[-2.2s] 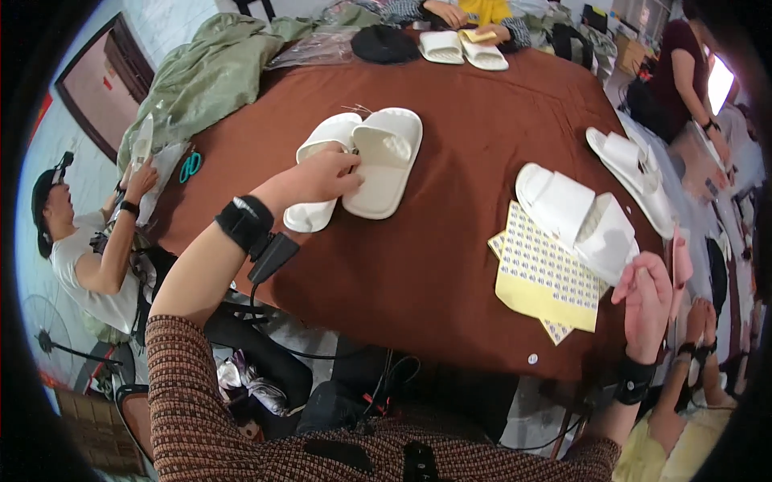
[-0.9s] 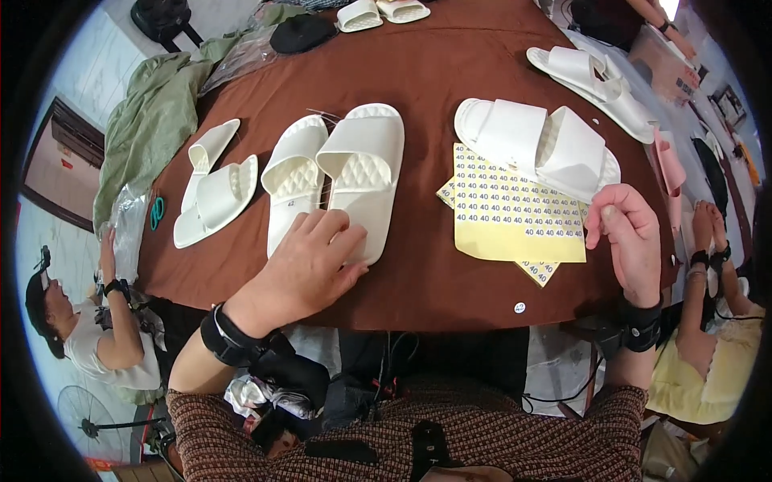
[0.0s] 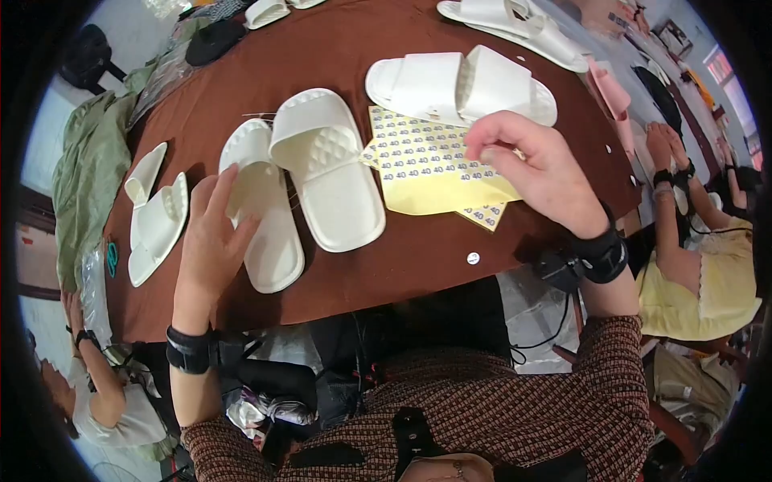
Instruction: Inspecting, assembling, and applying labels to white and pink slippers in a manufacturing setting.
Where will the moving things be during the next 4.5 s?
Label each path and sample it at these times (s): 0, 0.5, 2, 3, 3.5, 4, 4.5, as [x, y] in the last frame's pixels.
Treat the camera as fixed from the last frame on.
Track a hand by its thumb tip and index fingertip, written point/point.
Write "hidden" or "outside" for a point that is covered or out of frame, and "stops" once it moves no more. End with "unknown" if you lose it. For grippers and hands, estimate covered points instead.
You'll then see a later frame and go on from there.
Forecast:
small round size 40 sticker: hidden hidden hidden hidden [479, 184] [372, 193] [360, 193]
left hand: [248, 217]/[233, 168] [295, 260]/[284, 226] [300, 259]/[281, 234] [299, 258]/[281, 234] [298, 258]/[284, 230] [342, 264]/[333, 225] [351, 268]/[339, 230]
right hand: [487, 150]/[472, 139] [476, 179]/[470, 168] [482, 186]/[469, 164] [476, 174]/[466, 156] [489, 179]/[474, 155] [385, 179]/[362, 159] [366, 181]/[357, 173]

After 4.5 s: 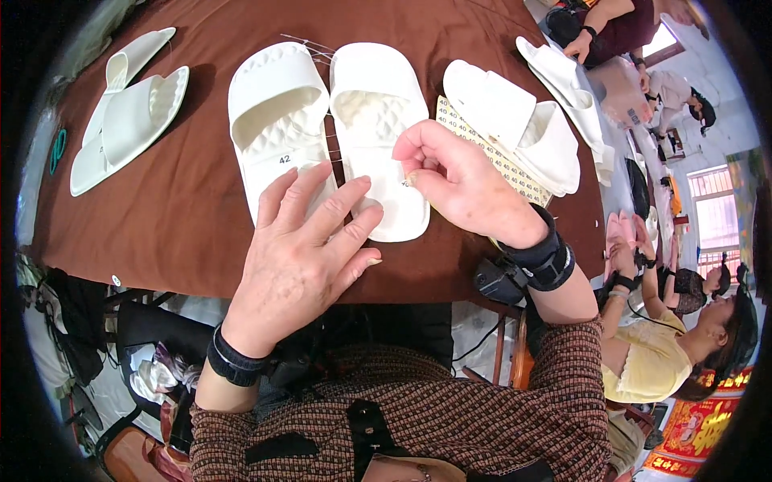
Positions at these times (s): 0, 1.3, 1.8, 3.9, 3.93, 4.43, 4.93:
white slipper: [380, 135] [380, 135] [380, 135] [380, 135] [380, 135] [387, 93] [645, 38]
white slipper: [281, 137] [281, 137] [281, 137] [281, 137] [281, 137] [281, 137] [536, 6]
white slipper: [129, 128] [129, 128] [129, 128] [133, 130] [134, 129] [152, 130] [146, 133]
left hand: [363, 256]/[371, 213] [356, 254]/[368, 212] [304, 231]/[306, 215] [136, 154]/[133, 141] [139, 154]/[136, 143] [151, 165]/[152, 147] [142, 168]/[146, 144]
right hand: [411, 171]/[403, 158] [409, 158]/[404, 141] [405, 167]/[400, 149] [447, 134]/[429, 109] [439, 132]/[421, 107] [427, 99]/[414, 60] [603, 45]/[589, 16]

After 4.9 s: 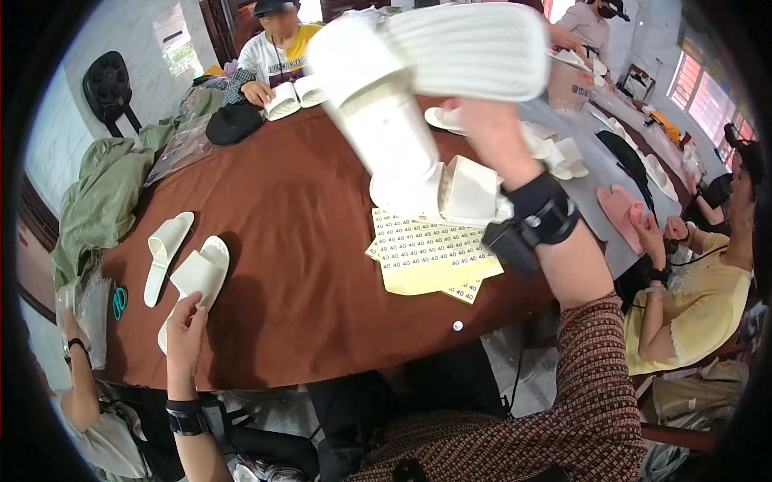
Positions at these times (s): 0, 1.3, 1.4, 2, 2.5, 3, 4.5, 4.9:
white slipper: [197, 287] [341, 291] stops
white slipper: [166, 253] [198, 242] [199, 241] [245, 267] [275, 292] stops
left hand: [202, 311]/[199, 295] [191, 276]/[180, 258] [194, 277]/[184, 260] [246, 323]/[222, 292] [221, 366]/[211, 349] [291, 481]/[293, 477] outside outside
right hand: [455, 83]/[431, 70] [499, 368]/[485, 364] [498, 382]/[488, 381] [507, 417]/[509, 404] [512, 397]/[513, 386] [548, 376]/[543, 368] [597, 369]/[596, 370] [564, 387]/[566, 388]

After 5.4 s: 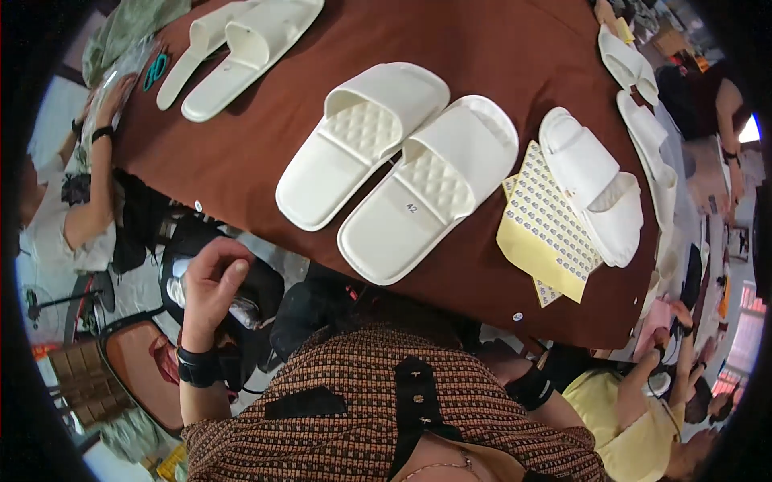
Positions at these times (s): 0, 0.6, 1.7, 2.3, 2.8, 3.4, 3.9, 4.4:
white slipper: [361, 142] [361, 142] [384, 135] [387, 143] stops
left hand: [249, 266]/[246, 257] [341, 235]/[321, 184] [390, 264]/[374, 204] stops
right hand: [473, 369]/[474, 365] [577, 304]/[582, 290] [557, 268]/[565, 252] [559, 267]/[564, 248] [556, 267]/[561, 249] [553, 266]/[561, 248] [556, 266]/[561, 249] [550, 272]/[566, 256]

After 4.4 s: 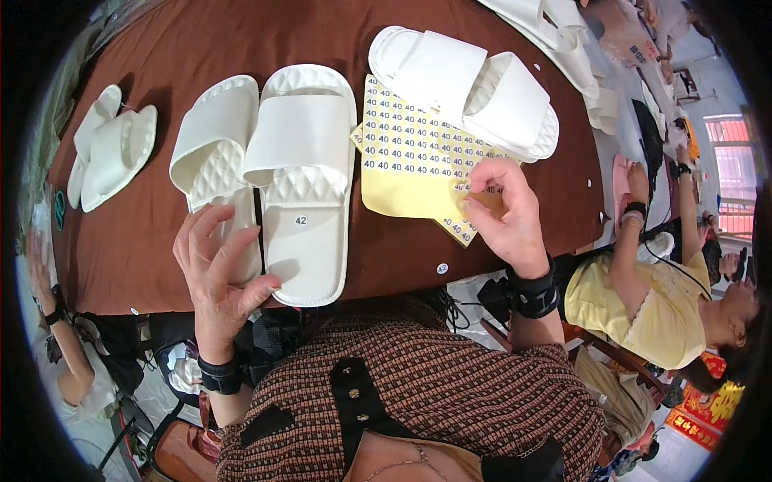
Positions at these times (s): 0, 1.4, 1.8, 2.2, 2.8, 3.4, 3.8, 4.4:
small round size 40 sticker: [464, 193] [432, 210] [254, 237] [250, 224] [249, 223] hidden hidden hidden
left hand: [285, 282]/[246, 233] [249, 257]/[232, 239] [229, 251]/[220, 239] [234, 254]/[232, 238] [241, 257]/[242, 230] [243, 259]/[242, 232] [240, 258]/[239, 227] [249, 262]/[249, 224]
right hand: [465, 202]/[471, 178] [442, 207]/[438, 190] [270, 223]/[244, 205] [255, 204]/[236, 192] [244, 213]/[226, 201] [246, 226]/[233, 215] [243, 216]/[228, 201] [236, 240]/[207, 230]

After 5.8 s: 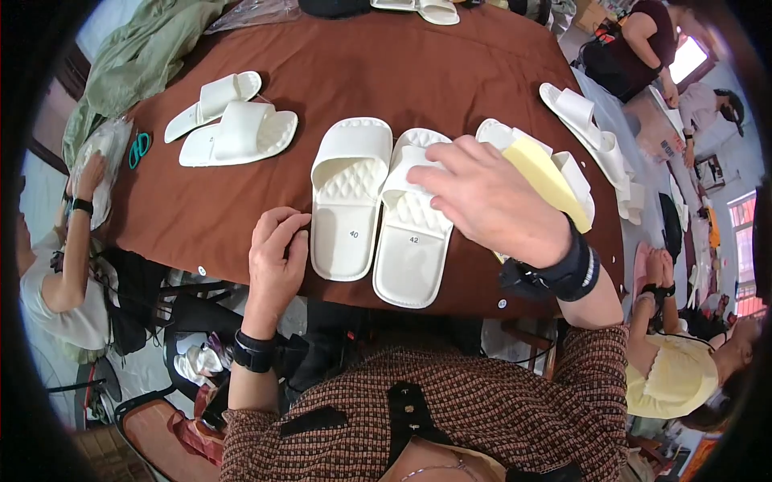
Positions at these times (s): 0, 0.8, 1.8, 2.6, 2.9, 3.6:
white slipper: [414, 217] [429, 154] hidden hidden hidden hidden
white slipper: [350, 198] [371, 93] hidden hidden hidden hidden
white slipper: [239, 136] [239, 136] [244, 138] [335, 164] [409, 189] [409, 189]
white slipper: [214, 102] [214, 102] [214, 102] [288, 119] [322, 150] [336, 172]
yellow sheet of size stickers: [545, 183] [545, 183] [545, 183] [513, 218] [499, 216] [508, 202]
small round size 40 sticker: [353, 235] [357, 123] hidden hidden hidden hidden
left hand: [299, 232]/[303, 218] [286, 238]/[291, 218] [207, 139]/[193, 113] [325, 144]/[318, 108] [322, 171]/[325, 138] [330, 229]/[327, 204]
right hand: [448, 195]/[427, 179] [432, 94]/[435, 84] [595, 170]/[595, 158] [559, 227]/[561, 206] [520, 244]/[520, 223] [423, 212]/[413, 198]

